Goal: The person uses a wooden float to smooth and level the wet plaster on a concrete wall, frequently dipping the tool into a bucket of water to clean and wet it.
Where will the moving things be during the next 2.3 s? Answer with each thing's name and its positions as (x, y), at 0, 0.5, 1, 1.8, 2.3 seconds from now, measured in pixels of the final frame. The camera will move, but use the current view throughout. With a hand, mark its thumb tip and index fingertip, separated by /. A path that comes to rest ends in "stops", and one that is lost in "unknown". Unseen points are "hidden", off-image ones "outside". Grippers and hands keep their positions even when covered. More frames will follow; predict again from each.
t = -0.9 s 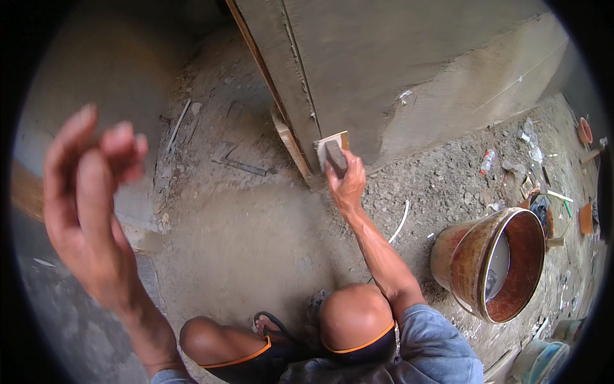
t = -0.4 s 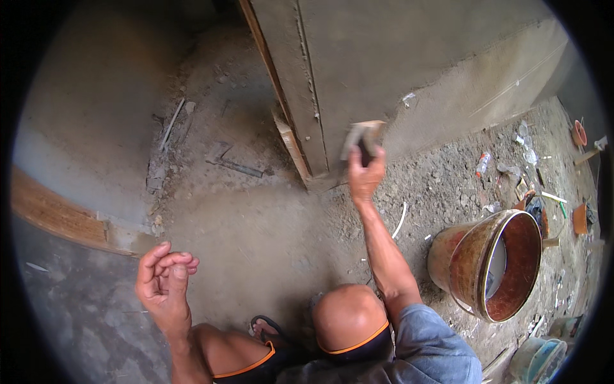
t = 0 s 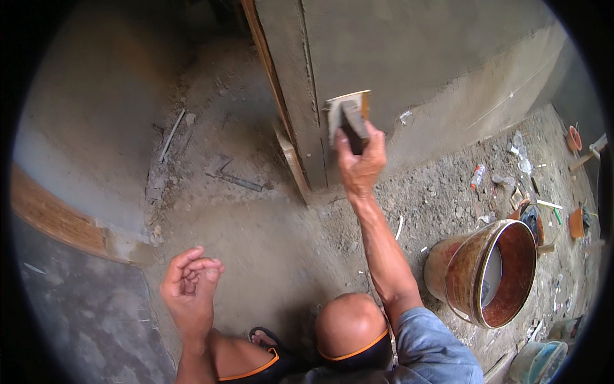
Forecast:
wooden plastering float: (348, 118) (407, 32) outside hidden (406, 43)
left hand: (208, 267)/(195, 248) (218, 278)/(204, 258) (228, 274)/(216, 256) (247, 260)/(238, 241) (243, 270)/(235, 251)
right hand: (342, 132)/(361, 121) (381, 51)/(401, 45) outside unknown

